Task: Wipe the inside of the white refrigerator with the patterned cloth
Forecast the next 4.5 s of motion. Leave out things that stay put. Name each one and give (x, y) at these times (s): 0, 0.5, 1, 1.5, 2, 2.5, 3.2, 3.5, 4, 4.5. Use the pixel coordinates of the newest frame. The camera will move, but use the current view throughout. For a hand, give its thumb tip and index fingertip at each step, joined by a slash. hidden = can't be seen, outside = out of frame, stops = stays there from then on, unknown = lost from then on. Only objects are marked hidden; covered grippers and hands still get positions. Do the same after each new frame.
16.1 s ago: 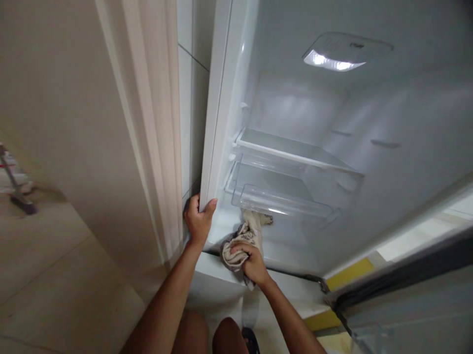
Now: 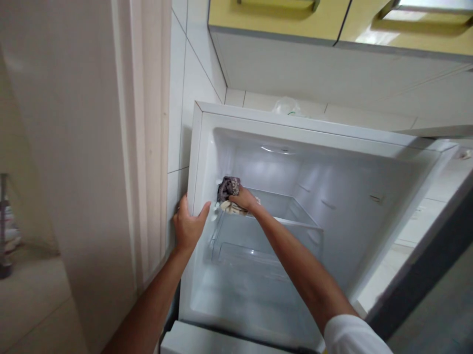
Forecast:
patterned cream and purple cloth: (230, 194) (279, 198) (280, 196) (266, 190) (231, 184) (231, 160) (237, 161) (268, 167) (299, 174) (309, 183)
right hand: (229, 198)/(230, 191) (279, 198)/(284, 195) (282, 195)/(287, 194) (264, 189)/(268, 187) (235, 183)/(233, 179) (231, 163)/(238, 148) (245, 160)/(242, 154) (278, 162)/(276, 160) (300, 165)/(298, 164) (313, 168)/(310, 170)

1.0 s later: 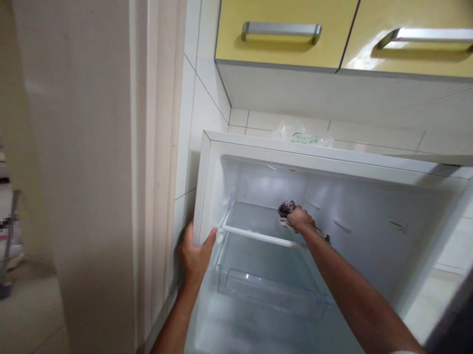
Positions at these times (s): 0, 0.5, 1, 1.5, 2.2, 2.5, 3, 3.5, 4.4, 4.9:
patterned cream and purple cloth: (288, 213) (273, 206) (237, 200) (237, 179) (243, 177) (274, 183) (307, 191) (319, 201) (320, 237) (302, 219)
right hand: (290, 213)/(295, 212) (271, 206)/(275, 203) (240, 200)/(239, 195) (238, 182)/(244, 167) (250, 176)/(248, 170) (284, 178)/(283, 176) (308, 181)/(306, 180) (322, 187)/(320, 187) (311, 234)/(313, 229) (297, 218)/(299, 214)

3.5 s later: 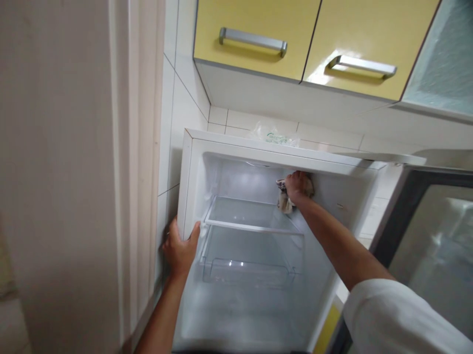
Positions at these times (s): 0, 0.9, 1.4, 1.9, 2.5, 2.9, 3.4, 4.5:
patterned cream and purple cloth: (290, 193) (291, 223) (277, 209) (282, 202) (292, 189) (272, 184) (240, 177) (214, 206)
right hand: (291, 180)/(290, 181) (283, 221)/(285, 216) (272, 208)/(275, 205) unknown

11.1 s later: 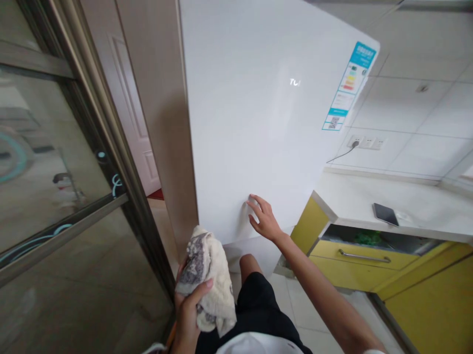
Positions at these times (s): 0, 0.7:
patterned cream and purple cloth: (207, 280) (227, 265)
white refrigerator door: (262, 128) (271, 133)
left hand: (208, 275)/(190, 256) (229, 264)/(214, 241)
right hand: (252, 216)/(245, 202) (246, 200)/(241, 186)

